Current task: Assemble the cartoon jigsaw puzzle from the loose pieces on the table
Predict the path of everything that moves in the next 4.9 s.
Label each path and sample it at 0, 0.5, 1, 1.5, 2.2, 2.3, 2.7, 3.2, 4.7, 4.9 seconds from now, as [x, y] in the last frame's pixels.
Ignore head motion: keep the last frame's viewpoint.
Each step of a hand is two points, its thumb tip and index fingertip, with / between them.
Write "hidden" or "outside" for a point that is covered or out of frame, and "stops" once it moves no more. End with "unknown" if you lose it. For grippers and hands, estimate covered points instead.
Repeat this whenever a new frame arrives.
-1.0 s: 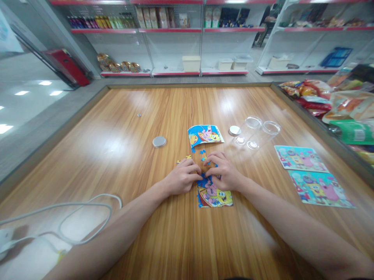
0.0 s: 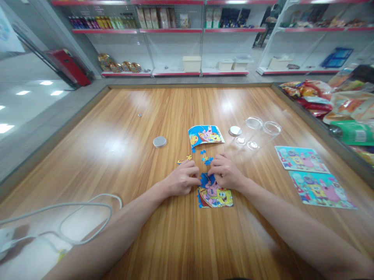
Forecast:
left hand: [195, 179]/[200, 186] [194, 179]/[196, 187] [197, 180]/[194, 186] [197, 188]/[202, 192] [196, 187]/[201, 193] [196, 187]/[201, 193] [196, 188]/[201, 195] [196, 190]/[202, 196] [182, 155]/[186, 154] [186, 159]/[190, 158]
right hand: [215, 171]/[211, 177] [215, 172]/[213, 179] [215, 176]/[213, 183] [216, 177]/[213, 183] [216, 177]/[213, 183] [216, 177]/[213, 184] [216, 177]/[212, 184] [216, 174]/[215, 181] [223, 161]/[217, 163] [223, 160]/[217, 161]

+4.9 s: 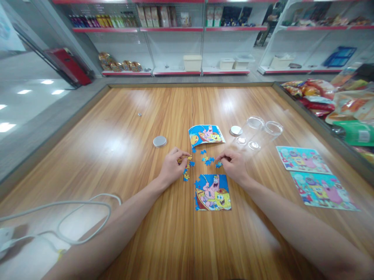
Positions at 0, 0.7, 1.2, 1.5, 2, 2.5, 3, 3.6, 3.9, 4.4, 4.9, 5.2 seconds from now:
small blue jigsaw piece: [192, 164] [194, 164] [195, 168] [197, 173] [197, 174] [202, 178] [204, 166] [201, 169] [199, 170] [199, 172] [197, 169] [196, 169]
left hand: [186, 158]/[190, 157] [193, 165]/[191, 165] [193, 169]/[195, 166] [196, 174]/[196, 172] [195, 174]/[198, 172] [202, 185]/[206, 174] [200, 178]/[204, 169] [198, 171]/[202, 166] [197, 171]/[201, 168] [197, 173]/[197, 171] [196, 167]/[198, 167] [196, 167]/[198, 166]
right hand: [224, 160]/[217, 161] [220, 161]/[213, 160] [220, 161]/[213, 160] [220, 161]/[214, 161] [222, 161]/[214, 160] [214, 163]/[211, 158] [209, 166]/[206, 163] [208, 174]/[203, 167] [208, 175]/[204, 166] [208, 175]/[204, 167] [229, 152]/[225, 150] [223, 160]/[220, 154]

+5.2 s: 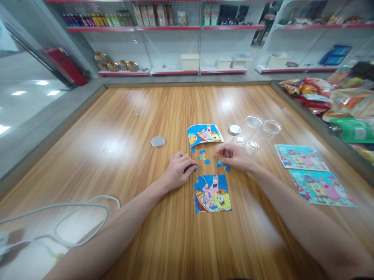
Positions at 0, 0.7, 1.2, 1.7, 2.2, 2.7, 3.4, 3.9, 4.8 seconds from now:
small blue jigsaw piece: [219, 164] [219, 164] [218, 163] [202, 174] [198, 177] [196, 174] [198, 175] stops
left hand: [196, 167]/[198, 166] [200, 187]/[207, 180] [197, 189]/[207, 176] [200, 190]/[206, 164] [191, 180]/[201, 176] [188, 173]/[196, 167] [193, 175]/[196, 173] [195, 175]/[197, 174] [196, 176]/[198, 175]
right hand: [222, 159]/[219, 154] [224, 157]/[220, 155] [221, 159]/[221, 158] [207, 173]/[205, 173] [207, 182]/[206, 180] stops

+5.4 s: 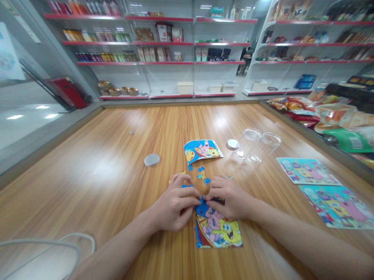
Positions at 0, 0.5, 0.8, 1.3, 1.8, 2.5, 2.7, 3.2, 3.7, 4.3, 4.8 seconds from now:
small blue jigsaw piece: [202, 200] [201, 200] [201, 199] [201, 200] [201, 200] [201, 200] [201, 200] [200, 200] [200, 199] [196, 190] [194, 191]
left hand: [192, 205]/[202, 208] [191, 202]/[201, 204] [186, 198]/[200, 201] [187, 200]/[200, 204] [190, 199]/[199, 200] [199, 205]/[199, 199] [198, 205]/[199, 198] [198, 203]/[198, 199] [197, 202]/[198, 199] [193, 189]/[196, 183] [195, 195]/[201, 191]
right hand: [209, 203]/[208, 203] [209, 204]/[209, 203] [211, 200]/[211, 202] [211, 203]/[204, 199] [210, 207]/[203, 192] [209, 209]/[204, 209] [208, 211]/[205, 209] [211, 206]/[205, 206] [210, 212]/[203, 211] [216, 194]/[210, 195] [211, 182]/[205, 174]

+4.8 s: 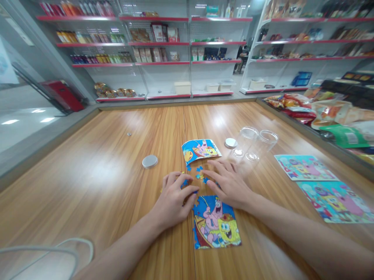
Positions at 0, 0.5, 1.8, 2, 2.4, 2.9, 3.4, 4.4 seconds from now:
partly assembled cartoon jigsaw puzzle: [216, 222] [216, 222] [217, 229] [217, 229] [217, 225] [216, 221] [218, 227] [218, 227]
small blue jigsaw piece: hidden [207, 173] [201, 202] [201, 201] [200, 201] stops
left hand: [194, 195]/[200, 191] [198, 206]/[206, 197] [200, 216]/[204, 191] [202, 218]/[204, 191] [201, 216]/[200, 198] [187, 204]/[197, 206] [179, 190]/[191, 186] [162, 173]/[160, 173]
right hand: [209, 182]/[204, 174] [214, 175]/[209, 173] [206, 199]/[205, 202] [208, 195]/[203, 197] [214, 210]/[217, 213] [212, 208]/[210, 208] [220, 180]/[229, 189] [227, 161]/[232, 170]

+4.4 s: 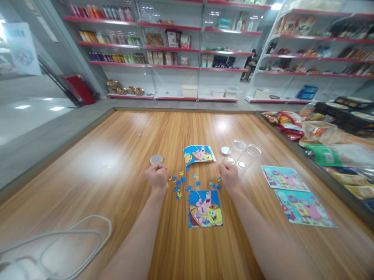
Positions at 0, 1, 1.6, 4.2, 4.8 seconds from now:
left hand: [165, 170]/[164, 170] [155, 164]/[188, 166] [174, 166]/[210, 164] unknown
right hand: [220, 166]/[223, 174] [240, 163]/[207, 170] unknown

